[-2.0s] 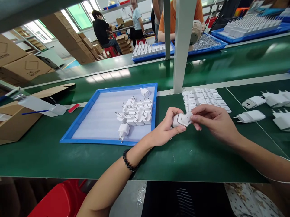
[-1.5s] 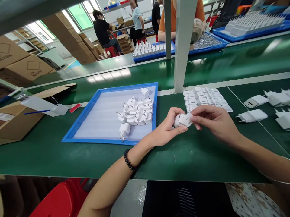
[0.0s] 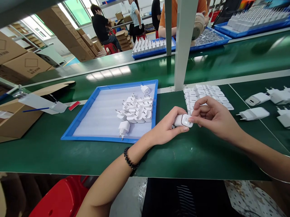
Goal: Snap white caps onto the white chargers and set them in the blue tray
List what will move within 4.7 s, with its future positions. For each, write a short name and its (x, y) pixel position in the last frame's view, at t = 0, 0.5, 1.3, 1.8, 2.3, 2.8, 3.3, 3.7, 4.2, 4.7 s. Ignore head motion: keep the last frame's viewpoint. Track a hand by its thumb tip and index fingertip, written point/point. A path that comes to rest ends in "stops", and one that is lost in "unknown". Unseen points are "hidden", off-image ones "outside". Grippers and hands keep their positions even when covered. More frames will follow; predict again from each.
left hand: (192, 130)/(186, 119) (192, 131)/(187, 120) (192, 132)/(188, 122) (193, 132)/(188, 122) (194, 133)/(188, 121) (190, 134)/(183, 121) (192, 138)/(186, 123) (191, 134)/(186, 122) (189, 131)/(185, 123) (193, 132)/(187, 120)
right hand: (187, 121)/(196, 112) (187, 122)/(195, 114) (186, 124)/(193, 117) (186, 124)/(193, 118) (185, 124)/(192, 119) (187, 127)/(190, 120) (188, 121)/(196, 125) (182, 131)/(193, 124) (184, 122)/(192, 123) (187, 118)/(192, 123)

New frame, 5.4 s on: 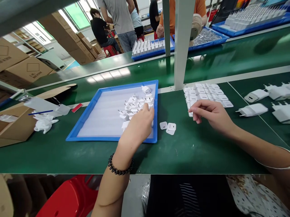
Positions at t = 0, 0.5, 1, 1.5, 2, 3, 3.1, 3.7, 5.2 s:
white charger: (253, 110) (253, 110) (253, 110) (250, 111) (174, 115) (165, 109) (165, 109) (169, 109) (175, 110)
white charger cap: (172, 127) (172, 127) (172, 127) (172, 127) (174, 123) (179, 115) (183, 110) (185, 105) (185, 108)
left hand: (144, 122)/(150, 120) (145, 115)/(151, 111) (146, 109)/(151, 103) (146, 105)/(152, 100) (183, 116)/(183, 99) (174, 118)/(173, 103) (175, 117)/(174, 102) (180, 115)/(177, 101) (183, 119)/(182, 97)
right hand: (189, 109)/(191, 115) (188, 110)/(191, 117) (200, 99)/(203, 102) (260, 114)/(248, 112) (175, 120)/(176, 110) (175, 117)/(179, 116) (177, 112)/(180, 112) (183, 108)/(181, 102) (185, 110)/(183, 105)

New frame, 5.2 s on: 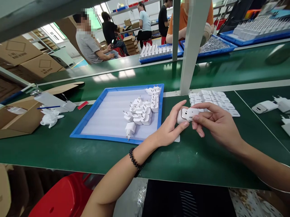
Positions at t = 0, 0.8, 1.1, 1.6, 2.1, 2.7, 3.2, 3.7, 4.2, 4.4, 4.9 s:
white charger: (183, 115) (184, 119) (183, 120) (183, 120) (184, 120) (185, 120) (185, 118) (185, 119) (186, 124) (185, 124) (184, 122)
white charger cap: (192, 114) (191, 118) (190, 118) (190, 118) (189, 119) (189, 119) (188, 118) (189, 118) (190, 122) (190, 123) (189, 120)
left hand: (189, 125)/(189, 103) (188, 125)/(190, 113) (188, 125)/(190, 113) (187, 125)/(190, 114) (186, 126)/(189, 116) (189, 126)/(187, 118) (192, 128)/(182, 114) (192, 127)/(184, 116) (185, 125)/(193, 122) (184, 125)/(193, 121) (191, 126)/(186, 118)
right hand: (192, 116)/(190, 111) (191, 120)/(188, 114) (190, 121)/(189, 114) (189, 123)/(194, 115) (187, 123)/(193, 113) (186, 122)/(197, 114) (184, 131)/(188, 114) (185, 127)/(189, 116) (185, 127)/(194, 121) (189, 120)/(196, 122) (188, 124)/(193, 118)

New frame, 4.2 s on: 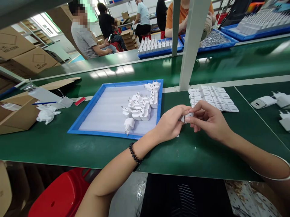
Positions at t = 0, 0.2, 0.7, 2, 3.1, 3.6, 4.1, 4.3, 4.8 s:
white charger: (184, 118) (184, 118) (183, 116) (158, 107) hidden (153, 107) stops
white charger: (263, 102) (263, 102) (263, 102) (263, 102) (254, 103) (242, 108) (181, 105) (176, 100) (174, 107)
white charger cap: (175, 134) (175, 134) (175, 134) (175, 134) (175, 134) (175, 134) (175, 134) (174, 133) (176, 127)
left hand: (184, 120)/(192, 117) (183, 120)/(192, 116) (190, 121)/(185, 113) (162, 111)/(163, 102) (159, 108)/(169, 108) (183, 119)/(182, 110) (183, 108)/(182, 103) (180, 105)/(175, 99) (186, 116)/(175, 103)
right hand: (184, 122)/(193, 116) (188, 115)/(195, 116) (187, 119)/(192, 112) (186, 112)/(185, 112) (235, 87)/(250, 90) (233, 111)/(237, 105) (183, 115)/(191, 102) (173, 136)/(176, 127) (177, 126)/(179, 131)

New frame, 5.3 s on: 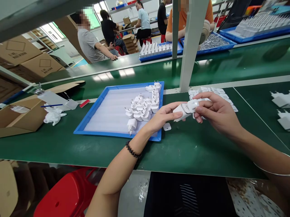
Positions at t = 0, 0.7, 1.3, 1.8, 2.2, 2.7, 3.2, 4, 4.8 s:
white charger: (182, 112) (180, 114) (180, 115) (180, 116) (179, 118) (181, 117) (180, 120) (175, 119) (184, 125)
white charger cap: (193, 105) (188, 113) (188, 115) (187, 116) (186, 119) (188, 117) (184, 121) (175, 118) (186, 126)
left hand: (185, 114)/(186, 109) (187, 121)/(190, 113) (188, 121)/(190, 114) (188, 123)/(190, 117) (187, 126)/(190, 119) (189, 124)/(189, 118) (189, 132)/(188, 121) (187, 125)/(180, 120) (196, 122)/(187, 121)
right hand: (194, 108)/(194, 100) (191, 114)/(188, 108) (189, 116)/(187, 110) (187, 119)/(187, 107) (186, 119)/(185, 110) (187, 118)/(187, 110) (183, 123)/(185, 115) (180, 133)/(172, 114) (185, 131)/(178, 124)

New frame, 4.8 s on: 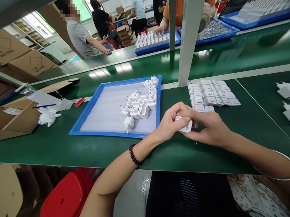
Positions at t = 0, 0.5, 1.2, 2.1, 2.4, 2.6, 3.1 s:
white charger: (183, 123) (186, 127) (188, 123) (186, 123) (184, 121) (170, 103) hidden
white charger cap: (185, 125) (188, 128) (193, 124) (190, 124) (188, 120) (175, 100) hidden
left hand: (197, 120)/(186, 118) (206, 130)/(185, 121) (197, 138)/(195, 119) (197, 121)/(190, 119) (202, 135)/(191, 117) (178, 110)/(172, 100) (147, 114)/(152, 111)
right hand: (184, 129)/(177, 122) (190, 132)/(182, 127) (187, 130)/(183, 124) (186, 129)/(183, 124) (184, 130)/(183, 122) (188, 106)/(189, 97) (204, 87)/(204, 87)

